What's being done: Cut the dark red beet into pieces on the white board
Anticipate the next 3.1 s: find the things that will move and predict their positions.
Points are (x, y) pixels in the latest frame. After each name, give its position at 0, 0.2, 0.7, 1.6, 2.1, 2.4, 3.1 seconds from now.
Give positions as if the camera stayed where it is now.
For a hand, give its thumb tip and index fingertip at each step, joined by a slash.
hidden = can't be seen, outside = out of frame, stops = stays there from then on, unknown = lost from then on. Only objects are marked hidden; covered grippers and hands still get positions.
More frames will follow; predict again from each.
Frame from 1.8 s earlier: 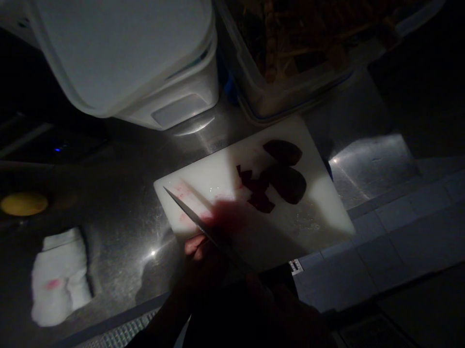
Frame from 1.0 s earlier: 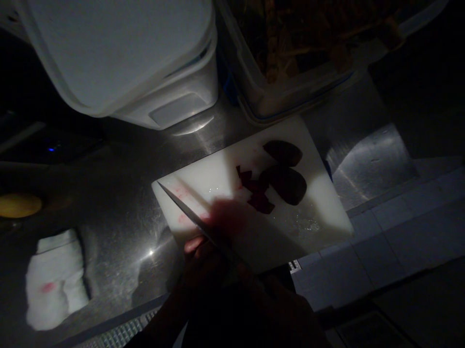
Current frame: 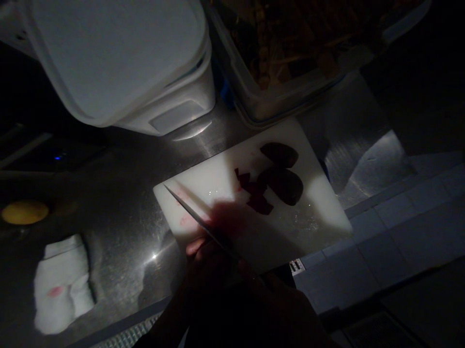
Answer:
left hand: (221, 258)/(225, 255) (221, 257)/(224, 253) (223, 254)/(226, 255) (223, 251)/(225, 255) stops

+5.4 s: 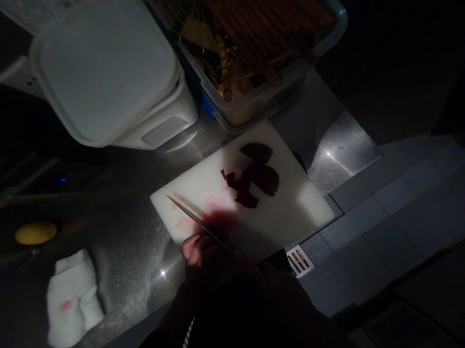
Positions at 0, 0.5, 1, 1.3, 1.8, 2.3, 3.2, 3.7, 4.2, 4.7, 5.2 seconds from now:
long kitchen knife: (209, 232) (209, 232) (213, 243) (213, 243) (213, 243) (209, 240) (206, 232) (206, 229) (206, 228) (210, 237) (210, 242)
right hand: (266, 287)/(236, 254) (269, 290)/(239, 256) (278, 308)/(246, 270) (279, 308)/(246, 271) (279, 309)/(245, 270) (271, 301)/(241, 263) (263, 288)/(231, 254) (262, 286)/(232, 253) (262, 279)/(232, 249) (277, 298)/(242, 263) (274, 308)/(242, 269)

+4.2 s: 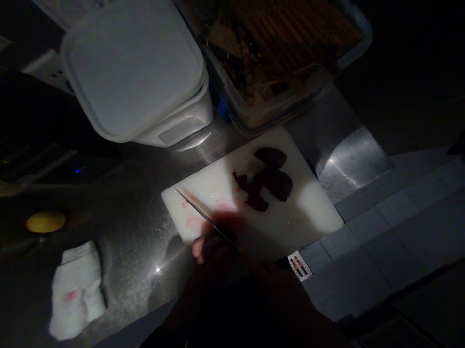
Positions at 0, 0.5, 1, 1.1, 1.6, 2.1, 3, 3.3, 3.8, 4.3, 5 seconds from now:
long kitchen knife: (214, 228) (219, 238) (218, 242) (218, 242) (218, 241) (211, 232) (211, 229) stops
left hand: (228, 247)/(230, 252) (226, 252)/(231, 248) (222, 252)/(226, 243) (219, 251)/(223, 242) (221, 255)/(230, 252) (224, 252)/(228, 250) (225, 249)/(228, 252) (226, 248)/(228, 251) (227, 248)/(229, 253) (228, 247)/(229, 255) (228, 247)/(229, 250)
right hand: (268, 282)/(239, 251) (283, 302)/(252, 265) (279, 313)/(251, 271) (278, 311)/(251, 271) (278, 310)/(250, 269) (268, 297)/(240, 258) (267, 291)/(240, 254) (267, 292)/(239, 256) (269, 294)/(242, 257) (267, 292)/(243, 257) (267, 289)/(240, 254)

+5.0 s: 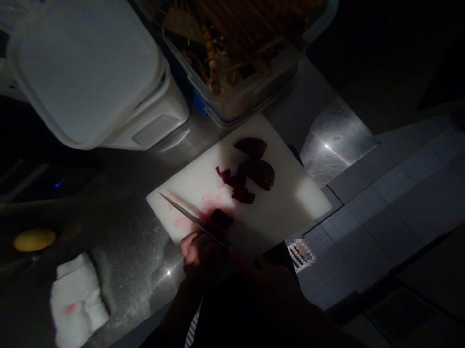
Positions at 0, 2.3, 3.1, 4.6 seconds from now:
long kitchen knife: (203, 228) (211, 244) (210, 243) (202, 227)
right hand: (262, 280)/(231, 249) (275, 306)/(244, 268) (274, 305)/(242, 266) (259, 282)/(229, 250)

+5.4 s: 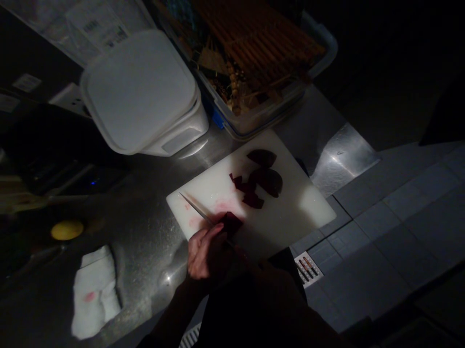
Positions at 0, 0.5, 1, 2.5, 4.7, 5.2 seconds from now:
long kitchen knife: (214, 225) (226, 226) (236, 217) (236, 218) (223, 240) (219, 236)
squarish beet slice: (232, 222) (235, 222) (244, 214) stops
left hand: (226, 245)/(225, 234) (225, 245)/(221, 242) (233, 239)/(225, 235) (227, 242)/(217, 227) (227, 245)/(229, 243) (224, 247)/(228, 246)
right hand: (262, 277)/(243, 254) (259, 285)/(261, 263) (284, 277)/(257, 246) (283, 277)/(256, 244) (292, 297)/(256, 258) (286, 291)/(252, 254)

